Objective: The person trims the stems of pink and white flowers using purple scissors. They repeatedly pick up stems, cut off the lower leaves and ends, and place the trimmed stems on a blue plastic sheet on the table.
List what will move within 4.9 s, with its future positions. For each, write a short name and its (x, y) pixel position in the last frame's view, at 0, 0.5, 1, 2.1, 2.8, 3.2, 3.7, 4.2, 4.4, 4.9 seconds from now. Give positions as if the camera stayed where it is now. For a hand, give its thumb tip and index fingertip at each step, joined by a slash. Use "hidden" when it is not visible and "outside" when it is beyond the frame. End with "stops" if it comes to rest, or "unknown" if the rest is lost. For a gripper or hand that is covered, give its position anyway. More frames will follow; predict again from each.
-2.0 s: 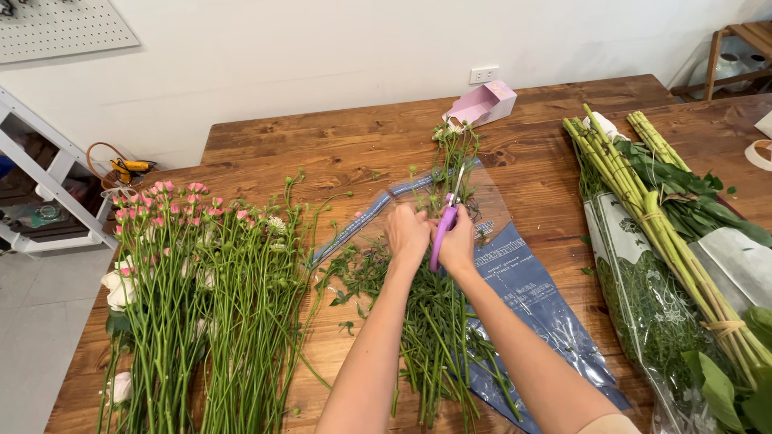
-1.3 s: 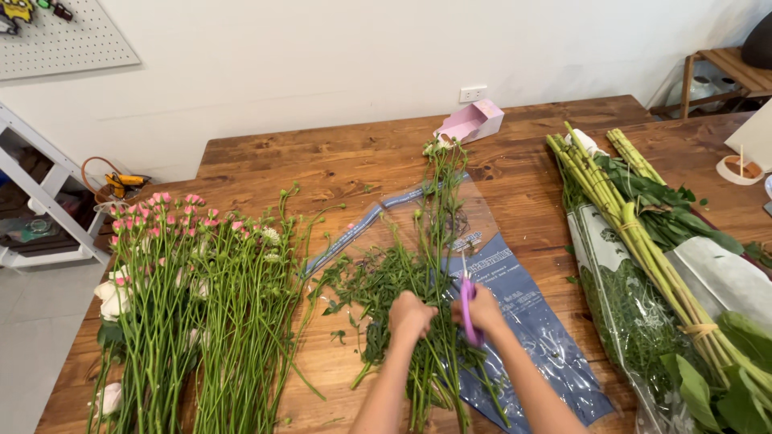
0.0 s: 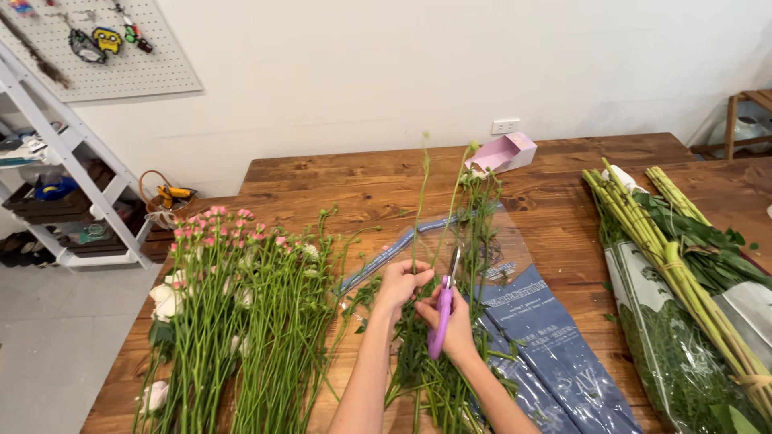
purple scissors: (445, 301) (381, 327) (266, 359) (440, 309) (494, 328) (490, 323) (498, 295) (491, 297) (496, 299) (503, 315)
pair of thin budded stems: (432, 241) (364, 263) (258, 306) hidden hidden hidden hidden hidden hidden hidden
branching white flower stem: (473, 283) (473, 283) (473, 283) (473, 283) (465, 291) (468, 288) (484, 283) (465, 285) (465, 289) (452, 267)
leafy stem with small white bloom: (482, 259) (482, 259) (482, 259) (482, 259) (482, 259) (482, 259) (491, 264) (477, 278) (481, 282) (499, 287)
left hand: (432, 275)/(431, 272) (369, 277)/(356, 268) (242, 310)/(245, 314) (421, 302)/(423, 298) (467, 319)/(448, 313) (460, 332)/(458, 332) (492, 354)/(494, 349) (463, 273)/(465, 272) (473, 285)/(472, 280) (464, 264)/(458, 252)
right hand: (416, 305)/(432, 297) (351, 333)/(366, 323) (240, 369)/(256, 356) (421, 313)/(430, 304) (479, 331)/(486, 320) (471, 315)/(490, 327) (478, 295)/(486, 290) (470, 308)/(482, 307) (477, 299)/(480, 298) (491, 320)/(502, 320)

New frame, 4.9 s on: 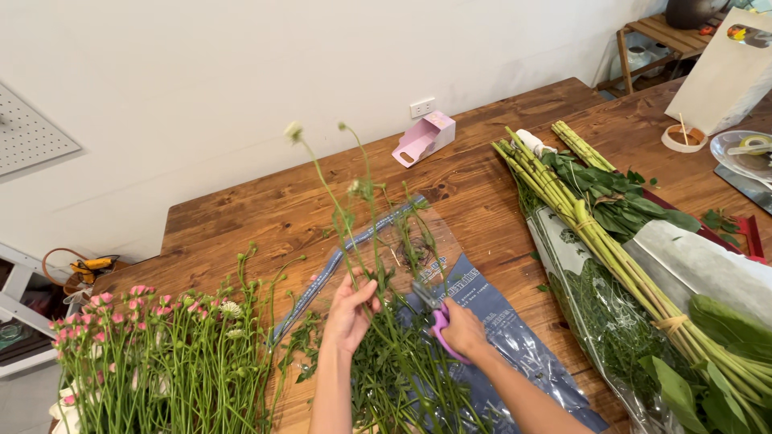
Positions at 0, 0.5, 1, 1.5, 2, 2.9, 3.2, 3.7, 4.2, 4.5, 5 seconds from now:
purple scissors: (439, 317) (473, 301) (413, 333) (421, 386) (431, 346) (407, 310) (409, 312) (417, 313) (421, 310) (416, 314) (404, 364)
branching white flower stem: (368, 289) (337, 287) (371, 309) (359, 313) (371, 311) (376, 315) (380, 315) (383, 314) (383, 314) (380, 314) (370, 319)
leafy stem with small white bloom: (428, 289) (461, 277) stops
left hand: (376, 285)/(369, 273) (340, 275)/(342, 267) (371, 321)/(375, 312) (357, 320)/(360, 317) (371, 313)/(374, 306) (389, 303)/(368, 290) (384, 312)/(386, 314) (383, 304)/(382, 290) (387, 310)/(386, 318) (386, 295)/(381, 295) (352, 303)/(354, 305)
right hand: (429, 325)/(439, 322) (469, 307)/(476, 302) (390, 333)/(395, 347) (394, 358)/(408, 400) (404, 336)/(416, 358) (386, 324)/(396, 310) (387, 319)/(399, 309) (389, 322)/(399, 312) (394, 314)/(408, 306) (389, 320)/(405, 307) (379, 347)/(388, 371)

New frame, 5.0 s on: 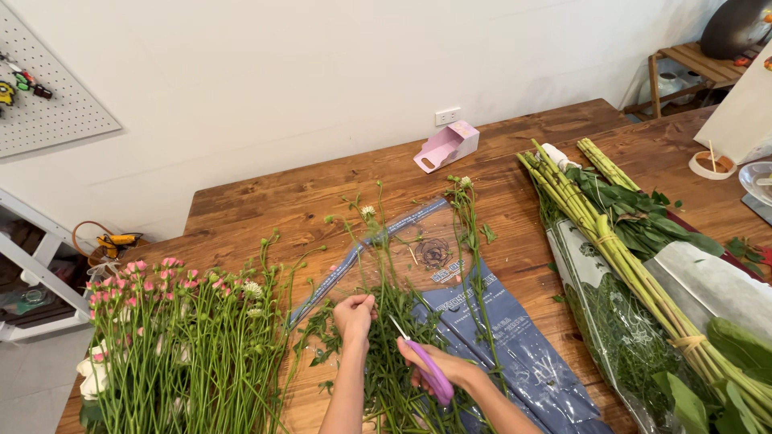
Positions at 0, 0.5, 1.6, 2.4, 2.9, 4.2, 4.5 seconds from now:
purple scissors: (420, 359) (416, 356) (409, 329) (208, 420) (210, 417) (445, 331) (444, 333)
branching white flower stem: (388, 313) (390, 312) (385, 324) (385, 324) (385, 324) (411, 330) (409, 331)
thin green side stem: (365, 271) (367, 272) (366, 267) (195, 351) (194, 356) hidden hidden
left hand: (371, 297)/(373, 299) (377, 304)/(379, 305) (379, 297)/(381, 296) (190, 384)/(192, 379) (198, 389)/(205, 380) (428, 346)/(413, 336) (429, 347)/(426, 342)
right hand: (397, 340)/(403, 366) (389, 340)/(406, 368) (383, 344)/(395, 328) outside/(195, 420) (192, 432)/(197, 418) (430, 341)/(440, 327) (422, 343)/(437, 334)

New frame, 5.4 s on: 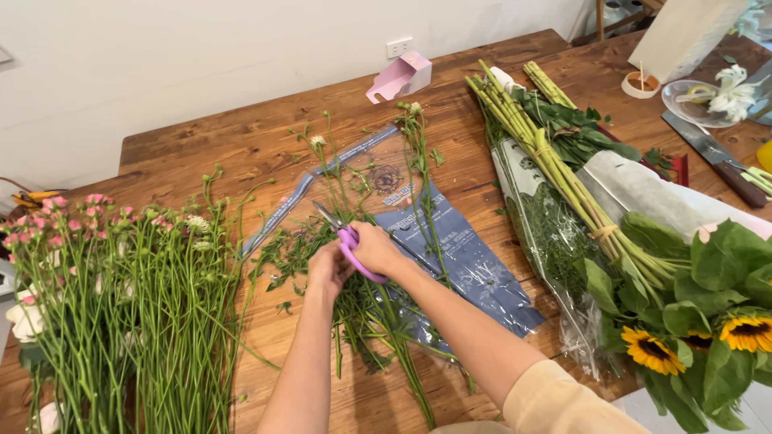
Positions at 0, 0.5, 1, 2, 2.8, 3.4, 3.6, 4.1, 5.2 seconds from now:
purple scissors: (347, 241) (362, 232) (410, 221) (392, 221) (385, 238) (395, 262) (394, 260) (391, 258) (386, 277)
branching white flower stem: (359, 259) (367, 259) (371, 247) (372, 230) (344, 229) (338, 237) (339, 236) (336, 234) (336, 246)
left hand: (344, 239)/(345, 239) (345, 238)/(363, 248) (371, 244)/(373, 234) (385, 253)/(384, 248) (338, 225)/(342, 228) (331, 235)/(338, 238) stops
right hand: (339, 256)/(347, 239) (345, 255)/(353, 240) (389, 237)/(395, 222) (366, 232)/(376, 219) (363, 245)/(374, 245) (372, 255)/(379, 274) (371, 251)/(378, 271) (370, 249)/(376, 274) (366, 249)/(381, 291)

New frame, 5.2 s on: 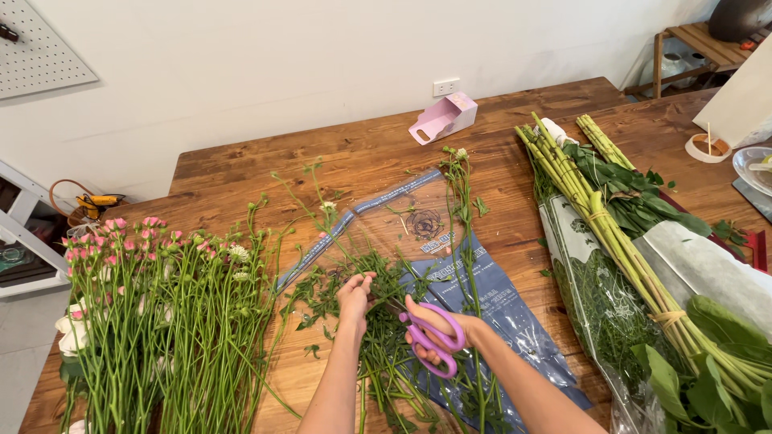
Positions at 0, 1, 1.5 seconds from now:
purple scissors: (422, 332) (428, 262) (414, 284)
branching white flower stem: (372, 289) (413, 273) (391, 283)
left hand: (369, 279)/(376, 277) (412, 331)/(409, 334) (382, 233)/(384, 245)
right hand: (404, 300)/(416, 346) (404, 267)/(417, 259) (390, 303)/(396, 290)

